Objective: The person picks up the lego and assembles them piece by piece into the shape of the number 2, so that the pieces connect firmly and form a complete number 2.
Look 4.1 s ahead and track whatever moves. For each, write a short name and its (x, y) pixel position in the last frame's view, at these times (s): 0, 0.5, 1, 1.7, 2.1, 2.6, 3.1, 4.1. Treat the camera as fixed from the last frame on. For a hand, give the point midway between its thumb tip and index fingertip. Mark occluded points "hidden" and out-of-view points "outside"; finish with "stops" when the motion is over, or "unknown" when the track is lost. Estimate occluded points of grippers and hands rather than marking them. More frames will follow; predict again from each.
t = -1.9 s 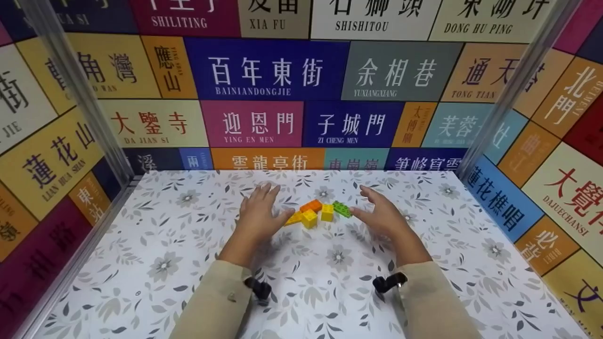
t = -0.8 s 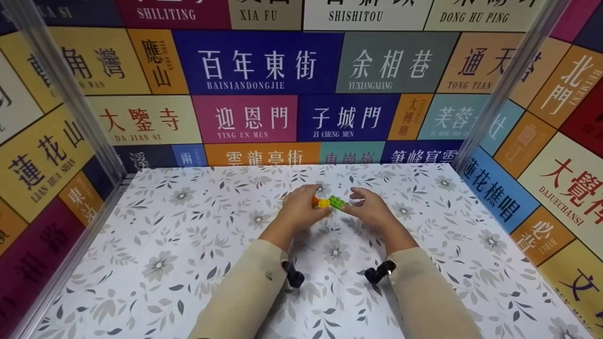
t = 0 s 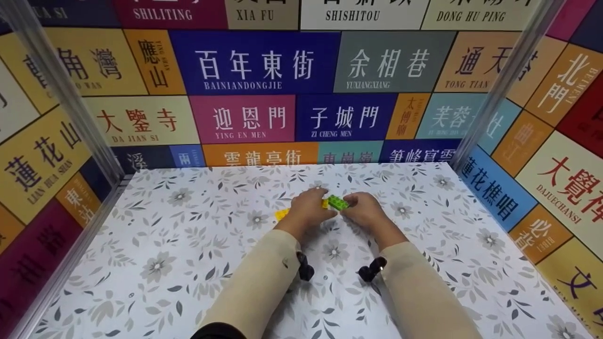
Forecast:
green rectangular lego brick: (338, 202) (337, 197) (336, 195) (327, 193) (317, 196) (307, 202) (298, 212) (298, 233)
left hand: (337, 197) (334, 190) (335, 187) (326, 186) (316, 189) (306, 196) (298, 208) (295, 231)
right hand: (348, 200) (352, 193) (351, 191) (341, 188) (332, 190) (322, 194) (313, 206) (312, 227)

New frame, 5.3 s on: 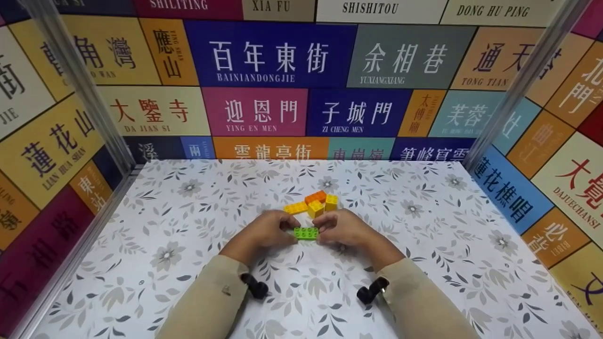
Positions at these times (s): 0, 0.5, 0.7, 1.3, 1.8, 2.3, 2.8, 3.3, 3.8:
yellow square lego brick: (332, 202) (332, 202) (332, 202) (332, 202) (332, 203) (330, 202) (331, 198) (331, 193) (320, 198)
right hand: (321, 226) (325, 217) (329, 211) (340, 199) (342, 196) (338, 197) (340, 193) (338, 188) (326, 193)

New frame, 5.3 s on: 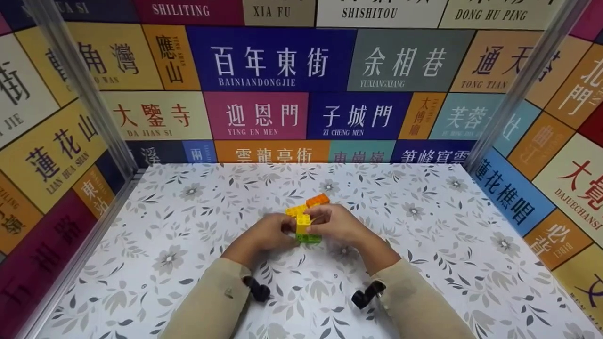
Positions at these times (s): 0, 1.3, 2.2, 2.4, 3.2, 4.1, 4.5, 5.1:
left hand: (303, 234) (303, 234) (306, 224) stops
right hand: (311, 217) (310, 223) (309, 224) (310, 224) (308, 223) (308, 223) (309, 223) (322, 206)

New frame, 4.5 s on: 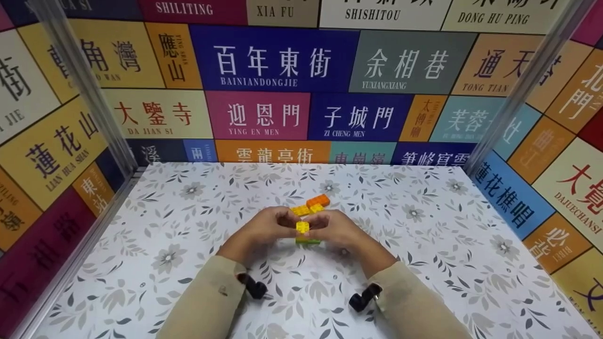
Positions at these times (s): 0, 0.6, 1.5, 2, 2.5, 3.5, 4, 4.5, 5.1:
right hand: (309, 223) (323, 207) (337, 190) (332, 192) (328, 194) (331, 192) (332, 190) (331, 194) (325, 202)

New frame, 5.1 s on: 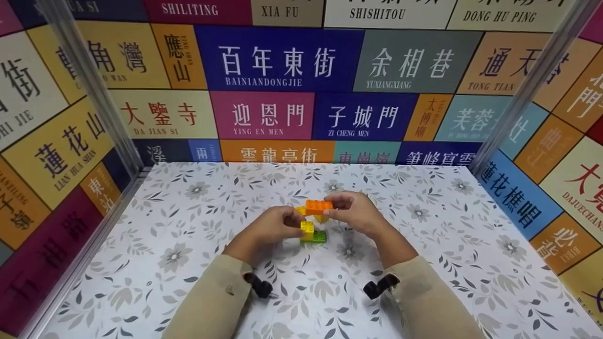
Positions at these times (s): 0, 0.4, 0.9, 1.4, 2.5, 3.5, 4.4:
orange rectangular lego brick: (319, 207) (317, 210) (316, 213) (315, 217) (315, 222) stops
right hand: (330, 202) (329, 205) (328, 207) (326, 211) (324, 217) stops

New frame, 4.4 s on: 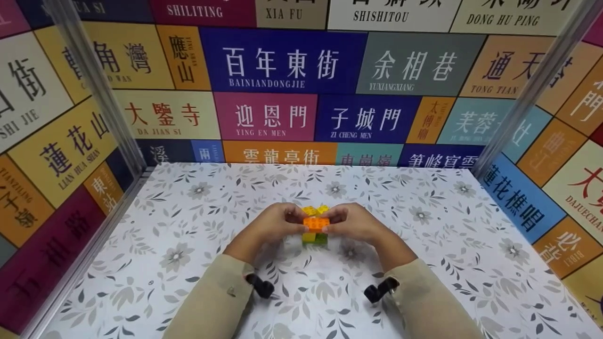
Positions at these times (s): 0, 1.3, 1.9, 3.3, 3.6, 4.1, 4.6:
right hand: (327, 220) (334, 205) (333, 206) (333, 204) (334, 200) (333, 200) (332, 207)

